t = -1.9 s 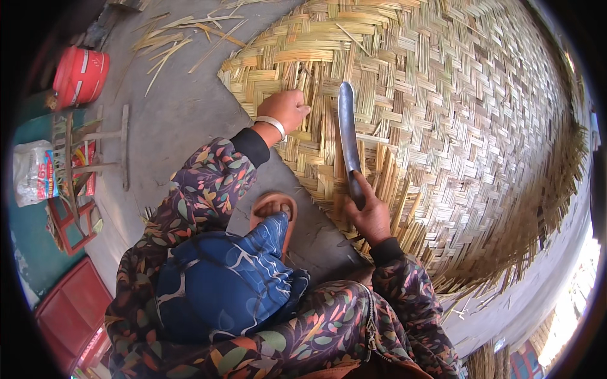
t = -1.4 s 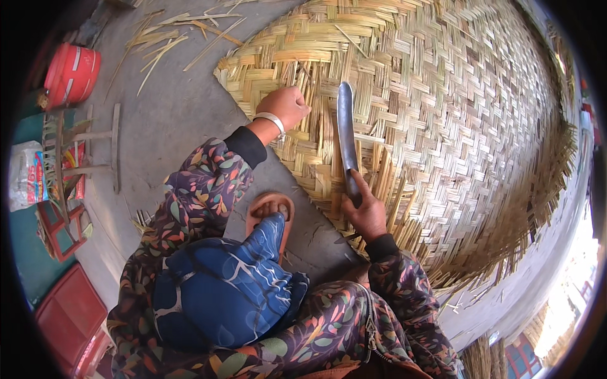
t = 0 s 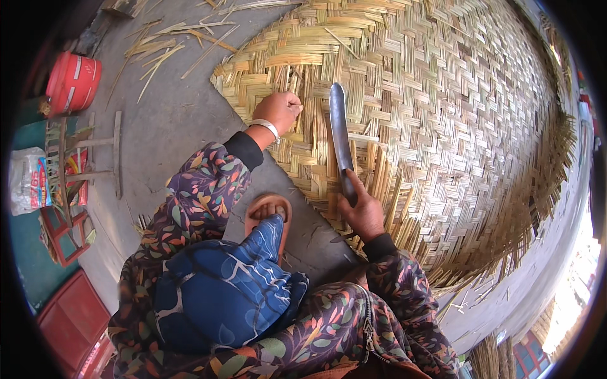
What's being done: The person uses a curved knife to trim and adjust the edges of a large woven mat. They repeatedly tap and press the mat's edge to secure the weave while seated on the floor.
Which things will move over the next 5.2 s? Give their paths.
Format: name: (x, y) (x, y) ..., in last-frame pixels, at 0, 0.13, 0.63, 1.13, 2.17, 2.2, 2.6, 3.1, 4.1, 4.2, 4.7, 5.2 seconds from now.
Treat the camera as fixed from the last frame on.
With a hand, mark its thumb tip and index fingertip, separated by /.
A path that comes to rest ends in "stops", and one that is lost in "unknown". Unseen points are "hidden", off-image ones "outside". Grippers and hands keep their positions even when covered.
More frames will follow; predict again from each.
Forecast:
curved knife: (340, 143) (342, 143) (342, 143) (343, 143) (342, 137) (343, 138) (349, 145) (422, 202) (469, 294) (472, 280) (457, 252) (457, 253)
left hand: (302, 106)/(296, 107) (303, 107)/(298, 107) (304, 105)/(294, 107) (305, 105)/(295, 104) (303, 97)/(295, 100) (302, 96)/(295, 98) (327, 26)/(316, 30) (366, 49)/(357, 50) (398, 266)/(405, 267) (398, 294)/(406, 295) (399, 288)/(423, 283) (412, 294)/(421, 292)
right hand: (341, 200)/(352, 170) (342, 201)/(352, 170) (342, 201)/(352, 170) (340, 199)/(353, 171) (337, 197)/(351, 167) (337, 197)/(351, 167) (348, 202)/(359, 175) (426, 272)/(439, 235) (439, 311)/(458, 305) (441, 302)/(461, 293) (432, 286)/(449, 271) (429, 287)/(449, 273)

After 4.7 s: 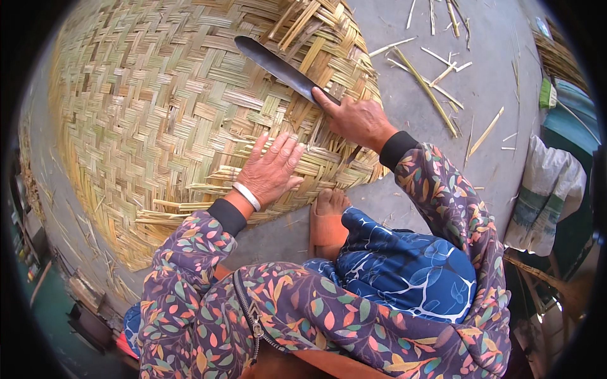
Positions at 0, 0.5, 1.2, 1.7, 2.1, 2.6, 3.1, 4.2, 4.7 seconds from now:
curved knife: (289, 76) (279, 83) (286, 94) (312, 89) (302, 77) (350, 119) (359, 65) (158, 180) (176, 202)
left hand: (299, 180)/(301, 146) (302, 173)/(300, 162) (291, 193)/(297, 162) (294, 188)/(300, 160) (291, 182)/(297, 154) (293, 174)/(300, 148) (288, 175)/(294, 149) (162, 193)/(162, 186) (167, 200)/(166, 193)
right hand: (336, 118)/(319, 89) (328, 128)/(310, 97) (341, 138)/(320, 111) (346, 141)/(329, 109) (343, 133)/(323, 102) (369, 217)/(386, 169) (363, 193)/(378, 106) (199, 203)/(175, 179) (214, 222)/(194, 204)

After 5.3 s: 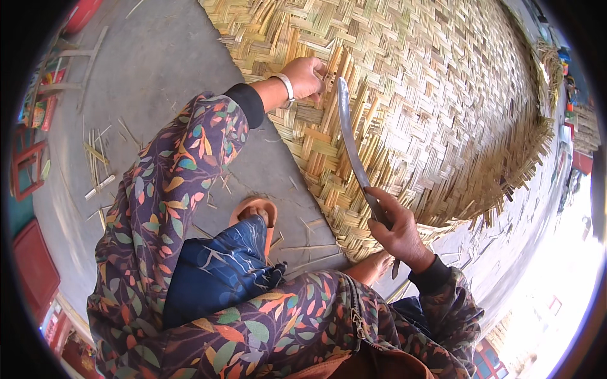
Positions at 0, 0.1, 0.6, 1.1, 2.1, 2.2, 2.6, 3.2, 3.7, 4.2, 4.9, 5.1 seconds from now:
curved knife: (354, 154) (356, 157) (327, 200) (348, 201) (333, 127) (336, 122) (338, 118) (334, 107) (335, 122) (333, 123) (332, 110) (331, 111)
left hand: (326, 87)/(326, 77) (324, 86)/(321, 80) (312, 83)/(306, 76) (321, 88)/(310, 84) (310, 80)/(300, 84) (310, 79)/(301, 86) (318, 78)/(306, 84) (326, 72)/(317, 84) (321, 73)/(314, 83) (326, 79)/(316, 87) (324, 87)/(315, 89) (320, 80)/(311, 86)
right hand: (374, 225)/(369, 192) (374, 225)/(372, 192) (365, 257)/(351, 229) (384, 238)/(359, 231) (355, 176)/(352, 159) (354, 172)/(353, 153) (357, 158)/(352, 148) (337, 141)/(342, 129) (351, 164)/(350, 151) (335, 157)/(341, 141) (331, 137)/(338, 118) (334, 138)/(336, 120)

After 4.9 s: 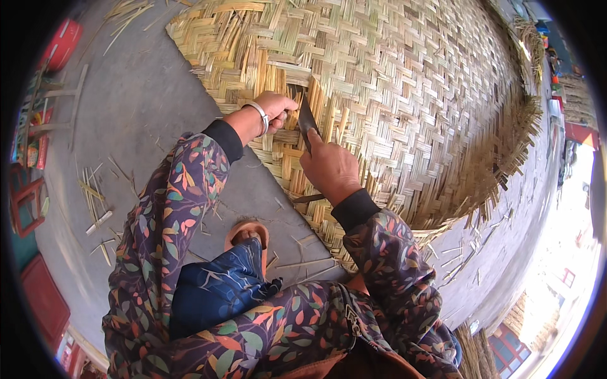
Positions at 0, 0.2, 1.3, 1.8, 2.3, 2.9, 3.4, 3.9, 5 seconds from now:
curved knife: (308, 126) (307, 128) (354, 162) (337, 154) (320, 145) (316, 147) (309, 131) (308, 132) (312, 128)
left hand: (298, 104)/(290, 108) (294, 98)/(286, 105) (303, 92)/(287, 93) (303, 105)/(289, 109) (303, 113)/(292, 116) (298, 106)/(292, 111) (301, 94)/(296, 101) (301, 102)/(294, 108) (302, 114)/(283, 114)
right hand: (310, 153)/(315, 133) (313, 154)/(314, 135) (385, 227)/(379, 194) (362, 210)/(356, 184) (342, 194)/(340, 176) (335, 191)/(335, 173) (307, 164)/(312, 141) (307, 162)/(311, 140) (311, 159)/(316, 136)

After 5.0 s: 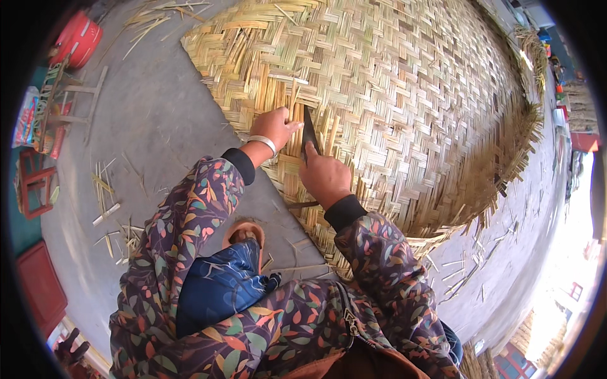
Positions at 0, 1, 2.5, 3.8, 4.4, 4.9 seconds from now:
curved knife: (309, 137) (312, 145) (302, 138) (343, 186) (357, 163) (339, 169)
left hand: (301, 124)/(283, 125) (298, 100)/(294, 107) (298, 99)/(291, 112) (291, 109)/(280, 115) (322, 138)/(311, 135) (310, 155)/(296, 149)
right hand: (308, 166)/(313, 145) (334, 184)/(331, 166) (302, 169)/(306, 154) (370, 240)/(366, 206) (379, 230)/(376, 196) (366, 232)/(361, 200)

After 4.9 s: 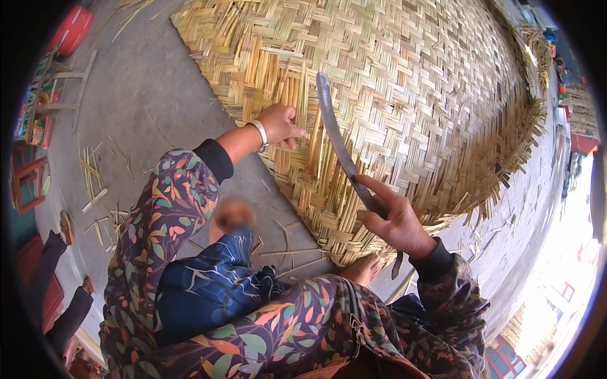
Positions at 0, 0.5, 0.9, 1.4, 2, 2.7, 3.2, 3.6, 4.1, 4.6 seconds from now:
curved knife: (339, 147) (326, 149) (318, 143) (321, 135) (316, 132) (316, 130) (339, 170) (357, 183) (384, 169) (387, 152)
left hand: (308, 132)/(294, 126) (307, 118)/(301, 125) (302, 115)/(298, 119) (306, 104)/(302, 109) (310, 113)/(303, 120) (314, 115)/(295, 116) (316, 118)/(303, 112) (314, 117)/(298, 116) (284, 164)/(283, 150) (279, 166)/(284, 151)
right hand: (365, 217)/(361, 182) (346, 202)/(340, 176) (338, 188)/(335, 167) (327, 175)/(331, 154) (313, 167)/(321, 143) (312, 162)/(322, 141) (358, 223)/(359, 197) (392, 236)/(385, 205) (405, 226)/(391, 193) (409, 196)/(382, 155)

